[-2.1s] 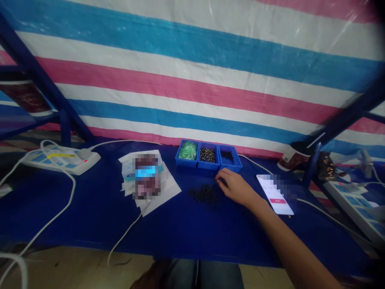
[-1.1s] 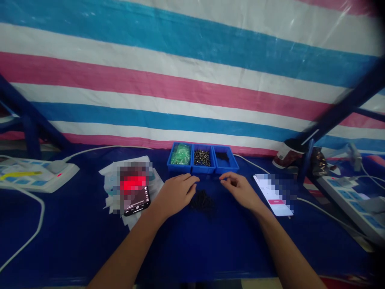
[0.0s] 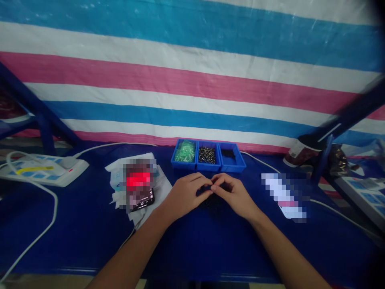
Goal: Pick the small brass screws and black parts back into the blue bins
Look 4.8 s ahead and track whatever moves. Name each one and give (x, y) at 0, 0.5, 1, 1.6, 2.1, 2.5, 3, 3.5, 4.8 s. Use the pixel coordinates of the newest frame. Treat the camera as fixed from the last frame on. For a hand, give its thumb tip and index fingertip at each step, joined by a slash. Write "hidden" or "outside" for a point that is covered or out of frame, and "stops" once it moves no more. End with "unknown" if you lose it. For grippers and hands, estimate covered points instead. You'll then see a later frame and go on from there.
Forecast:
left hand: (211, 190)/(212, 189) (207, 189)/(206, 191) (206, 181)/(203, 184) (204, 185)/(204, 186) (202, 184)/(203, 184) (210, 190)/(209, 186) (200, 179)/(201, 176) (198, 181)/(202, 179) (208, 187)/(213, 178)
right hand: (212, 188)/(214, 190) (212, 190)/(210, 187) (225, 175)/(226, 170) (216, 178)/(213, 177) (212, 182)/(205, 177) (212, 180)/(214, 183) (225, 179)/(222, 176) (215, 195)/(206, 193) (214, 185)/(215, 182)

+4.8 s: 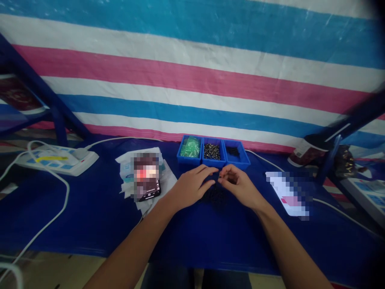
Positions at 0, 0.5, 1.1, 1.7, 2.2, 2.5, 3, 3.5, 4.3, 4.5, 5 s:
small black part: hidden hidden hidden hidden hidden (227, 177) (233, 169) hidden hidden hidden hidden
left hand: (213, 182)/(218, 174) (214, 179)/(214, 184) (208, 170)/(211, 167) (209, 175)/(210, 174) (209, 177)/(210, 175) (209, 178)/(211, 176) (210, 180)/(211, 177) (206, 177)/(209, 175) (206, 181)/(210, 177) (207, 182)/(211, 178) (212, 184)/(215, 180)
right hand: (219, 180)/(220, 177) (217, 182)/(216, 177) (232, 166)/(234, 164) (228, 191)/(222, 191) (232, 183)/(227, 183) (230, 176)/(227, 176) (233, 169)/(238, 175) (227, 180)/(221, 176) (226, 188)/(222, 189) (229, 186)/(220, 186) (225, 181)/(222, 184)

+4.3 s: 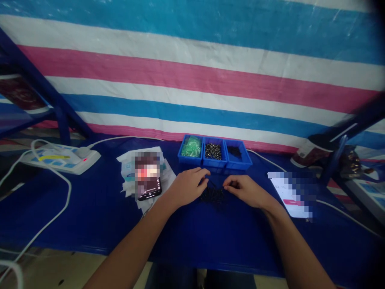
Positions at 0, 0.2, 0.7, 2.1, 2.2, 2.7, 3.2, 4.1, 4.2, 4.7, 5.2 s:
left hand: (207, 180)/(211, 176) (207, 181)/(211, 178) (213, 184)/(216, 180) (213, 177)/(213, 171) (212, 177)/(212, 172) (212, 180)/(214, 176) (211, 179)/(213, 175) (211, 180)/(213, 176) (211, 180)/(213, 176) (218, 186)/(214, 184) (215, 179)/(214, 172)
right hand: (226, 187)/(223, 189) (230, 186)/(221, 185) (226, 181)/(223, 183) (239, 166)/(241, 165) (238, 169)/(240, 169) (217, 184)/(213, 184) (221, 185)/(216, 188) (221, 178)/(215, 174) (223, 177)/(215, 172) (218, 178)/(220, 182) (225, 169)/(226, 178)

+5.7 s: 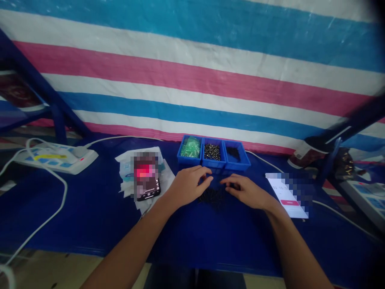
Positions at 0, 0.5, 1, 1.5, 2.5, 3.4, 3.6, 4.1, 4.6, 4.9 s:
right hand: (228, 188)/(221, 185) (225, 191)/(222, 193) (226, 184)/(221, 183) (224, 181)/(226, 182) (224, 196)/(217, 196) (224, 180)/(222, 182) (226, 175)/(230, 188) (221, 187)/(218, 181) (213, 198)/(211, 195) (214, 197)/(212, 198)

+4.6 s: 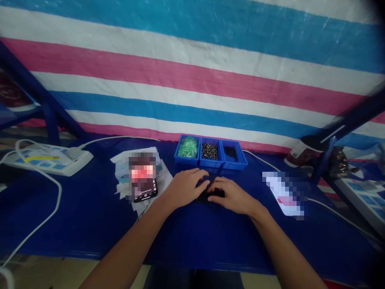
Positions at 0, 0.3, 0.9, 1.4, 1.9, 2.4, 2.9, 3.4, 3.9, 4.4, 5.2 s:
left hand: (207, 182)/(209, 178) (207, 183)/(209, 179) (207, 183)/(209, 178) (212, 182)/(211, 185) (211, 182)/(210, 184) (209, 179)/(210, 176) (208, 182)/(209, 178) (208, 182)/(210, 179) (210, 183)/(211, 179) (207, 179)/(212, 180) (214, 178)/(213, 185)
right hand: (210, 198)/(208, 196) (211, 197)/(209, 198) (213, 192)/(209, 193) (217, 178)/(216, 176) (217, 176)/(217, 187) (227, 173)/(227, 167) (216, 189)/(212, 191) (218, 186)/(214, 188) (219, 179)/(217, 178) (214, 182)/(216, 181) (216, 186)/(212, 184)

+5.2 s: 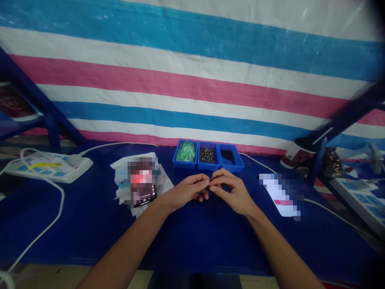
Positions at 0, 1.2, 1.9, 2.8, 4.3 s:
small black part: (209, 185) (223, 169) hidden hidden hidden
small brass screw: hidden hidden (214, 176) (209, 151) hidden
left hand: (210, 181)/(210, 187) (206, 175)/(207, 172) (204, 176)/(205, 176) (206, 179)/(208, 178) (203, 184)/(203, 181)
right hand: (213, 188)/(209, 187) (223, 169)/(223, 171) (217, 177)/(214, 176) (209, 150)/(209, 147) (216, 190)/(214, 190)

